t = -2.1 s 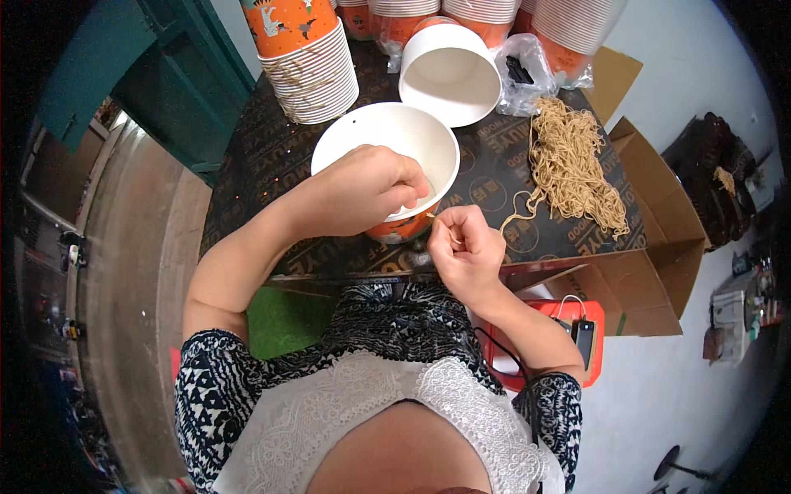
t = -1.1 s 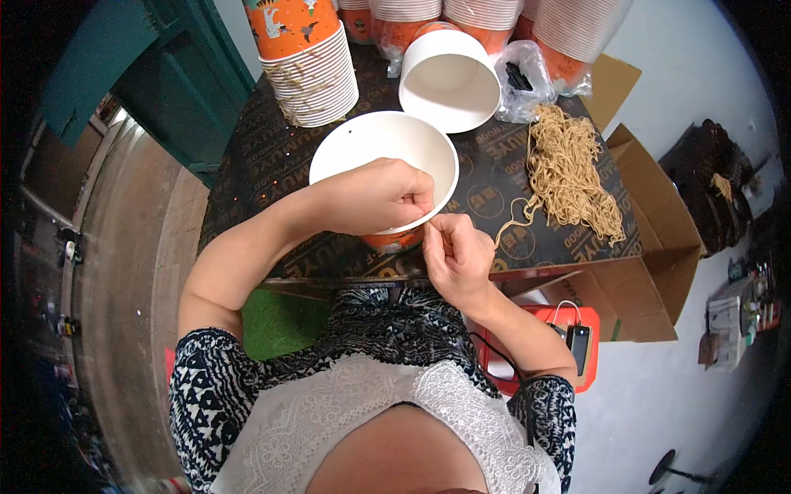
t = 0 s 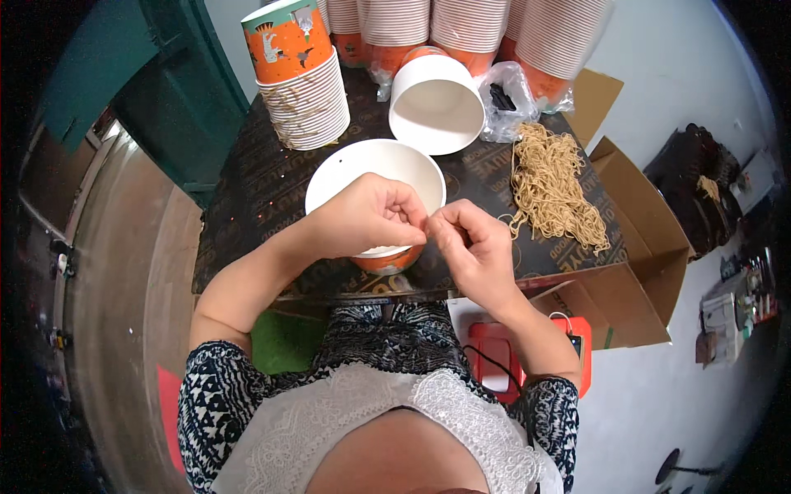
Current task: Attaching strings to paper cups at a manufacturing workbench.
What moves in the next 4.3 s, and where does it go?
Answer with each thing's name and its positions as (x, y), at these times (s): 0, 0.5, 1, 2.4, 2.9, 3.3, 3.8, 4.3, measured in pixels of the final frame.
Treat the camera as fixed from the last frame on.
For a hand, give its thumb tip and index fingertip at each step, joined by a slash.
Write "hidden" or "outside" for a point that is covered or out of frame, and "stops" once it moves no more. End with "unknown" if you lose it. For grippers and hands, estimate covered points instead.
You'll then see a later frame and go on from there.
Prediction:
left hand: (419, 239)/(422, 232) (422, 235)/(423, 230) (422, 233)/(420, 229) (415, 235)/(412, 228) (412, 237)/(411, 230) (400, 230)/(396, 229) (397, 216)/(394, 215) (409, 226)/(403, 218)
right hand: (435, 224)/(435, 229) (445, 237)/(441, 214) (438, 235)/(436, 226) (435, 233)/(428, 222) (433, 241)/(434, 236) (436, 257)/(435, 249) (432, 252)/(433, 239) (420, 229)/(421, 233)

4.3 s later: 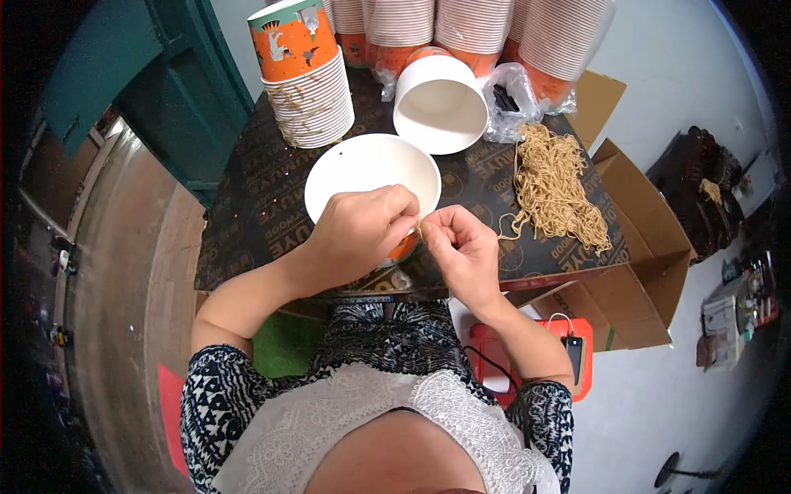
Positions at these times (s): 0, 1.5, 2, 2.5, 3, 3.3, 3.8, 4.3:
tan twine piece: (419, 227) (434, 250) (477, 211) (468, 198) (481, 209) (440, 213) (429, 199) (425, 198)
left hand: (412, 223)/(406, 215) (388, 210)/(383, 216) (320, 182)/(324, 173) (411, 242)/(418, 226) (437, 287)/(435, 295) (426, 287)/(419, 287) (391, 216)/(387, 222) (391, 208)/(399, 204)
right hand: (423, 226)/(424, 231) (454, 267)/(453, 263) (491, 237)/(485, 243) (507, 208)/(491, 230) (500, 224)/(482, 226) (446, 278)/(439, 249) (445, 245)/(448, 246) (423, 230)/(432, 236)

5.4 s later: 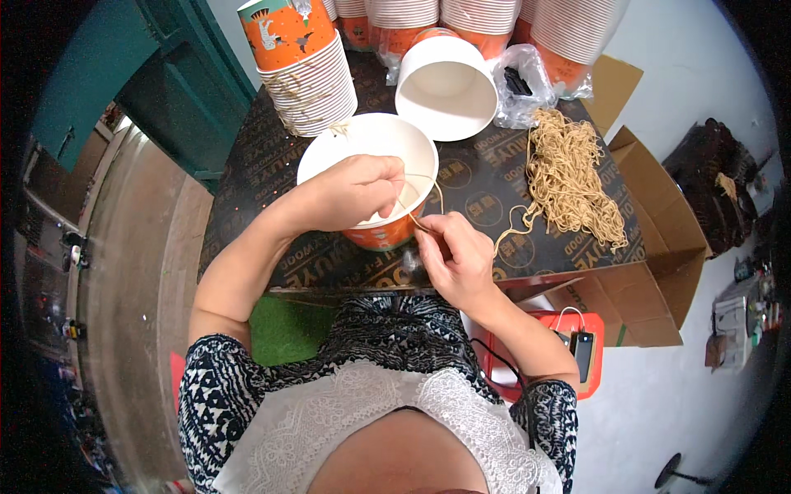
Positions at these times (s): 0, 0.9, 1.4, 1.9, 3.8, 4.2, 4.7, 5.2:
orange printed paper cup: (370, 173) (374, 177) (381, 176) (382, 178) (397, 175) (396, 174) (399, 178) (382, 187)
tan twine piece: (438, 189) (439, 189) (439, 190) (444, 192) (426, 197) (426, 235) (425, 206) (420, 201)
left hand: (392, 193)/(385, 204) (421, 195)/(408, 202) (426, 198)/(417, 189) (409, 220)/(418, 217) (410, 212)/(404, 208) (403, 198)/(396, 202) (406, 203)/(400, 203) (409, 237)/(409, 236)
right hand: (420, 235)/(427, 228) (409, 234)/(416, 230) (426, 213)/(429, 206) (456, 208)/(453, 191) (431, 216)/(435, 210) (439, 254)/(444, 262) (430, 224)/(433, 221) (429, 223)/(433, 222)

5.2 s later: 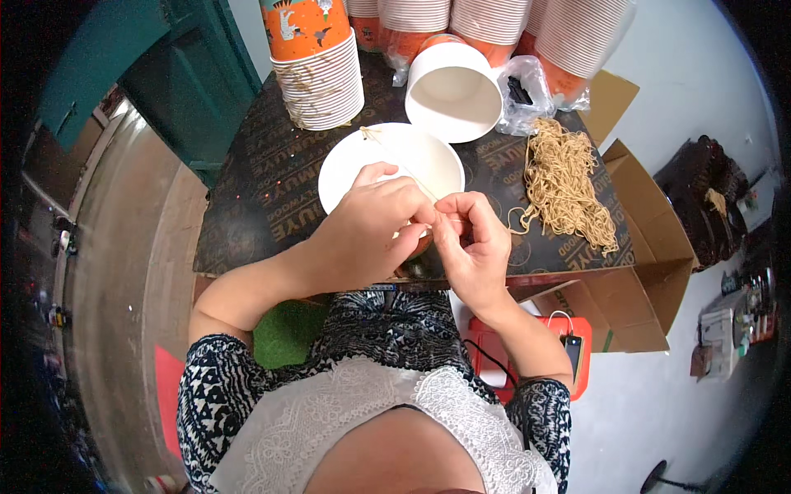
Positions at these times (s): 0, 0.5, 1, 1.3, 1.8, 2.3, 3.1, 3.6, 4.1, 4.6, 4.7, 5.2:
orange printed paper cup: (393, 179) (394, 179) (390, 179) (389, 178) (396, 184) (393, 194) (171, 81) outside (299, 14) stops
tan twine piece: (429, 194) (433, 208) (427, 191) (427, 190) (469, 195) (467, 184) hidden hidden hidden hidden hidden hidden
left hand: (417, 228)/(418, 226) (419, 212)/(421, 205) (416, 235)/(417, 224) (417, 229)/(420, 213) (403, 230)/(404, 230) (345, 142)/(322, 138) (208, 21)/(209, 22) outside outside (371, 66)/(358, 43) (400, 98)/(385, 86) (414, 118)/(407, 118)
right hand: (436, 217)/(440, 215) (433, 230)/(435, 224) (437, 221)/(434, 224) (434, 218)/(433, 223) (468, 207)/(472, 213) (464, 223)/(467, 220) (471, 217)/(462, 211) (476, 219)/(467, 222) (476, 223)/(471, 225) (492, 180)/(493, 170) (498, 150)/(504, 137) (495, 128)/(503, 130)

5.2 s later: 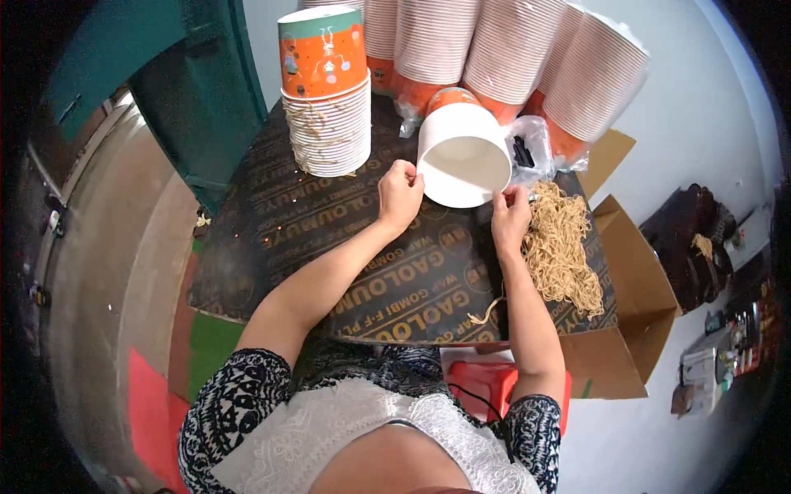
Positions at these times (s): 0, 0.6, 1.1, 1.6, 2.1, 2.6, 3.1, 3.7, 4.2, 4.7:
orange printed paper cup: (463, 168) (462, 184) (440, 229) (373, 218) (379, 234) stops
tan twine piece: hidden hidden hidden hidden hidden (513, 285) (511, 273) (476, 300) (383, 356) (428, 338)
left hand: (420, 174)/(412, 173) (418, 185)/(409, 188) (398, 190)/(375, 197) (310, 191)/(311, 179) (296, 262)/(315, 270) (454, 310)/(456, 311) (506, 279)/(503, 270) (427, 324)/(421, 329) (374, 357)/(370, 358) (421, 342)/(410, 336)
right hand: (497, 190)/(504, 192) (496, 206)/(491, 200) (478, 248)/(466, 277) (513, 281)/(509, 284) (532, 288)/(532, 281) (522, 273)/(526, 267) (512, 271)/(515, 270) (518, 274)/(520, 272) (498, 300)/(489, 277) (434, 338)/(433, 337)

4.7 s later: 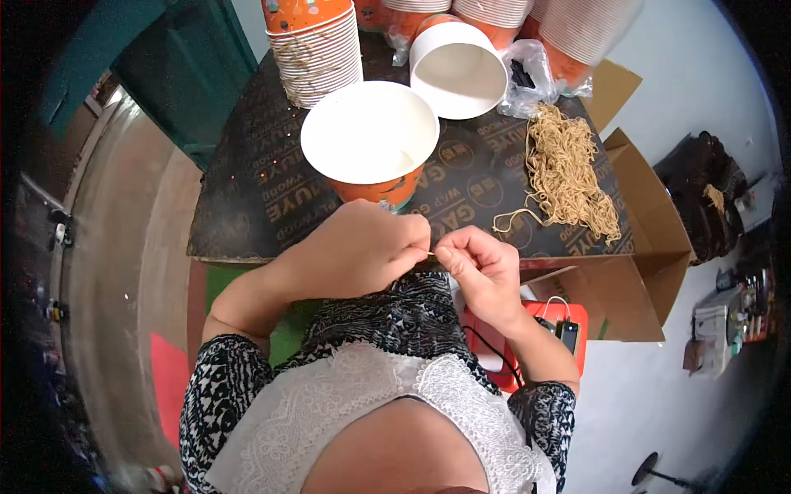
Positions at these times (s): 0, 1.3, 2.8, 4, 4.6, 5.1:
tan twine piece: (431, 253) (425, 226) (440, 248) (455, 227) (436, 146) (437, 150)
left hand: (423, 256)/(410, 250) (417, 212)/(398, 222) (402, 172)/(412, 166) (415, 184)/(414, 179) (416, 177)/(416, 174) (416, 174)/(410, 172)
right hand: (437, 253)/(437, 254) (427, 233)/(427, 226) (421, 189)/(428, 193) (454, 180)/(443, 177) (446, 178)/(436, 156) (434, 173)/(437, 168)

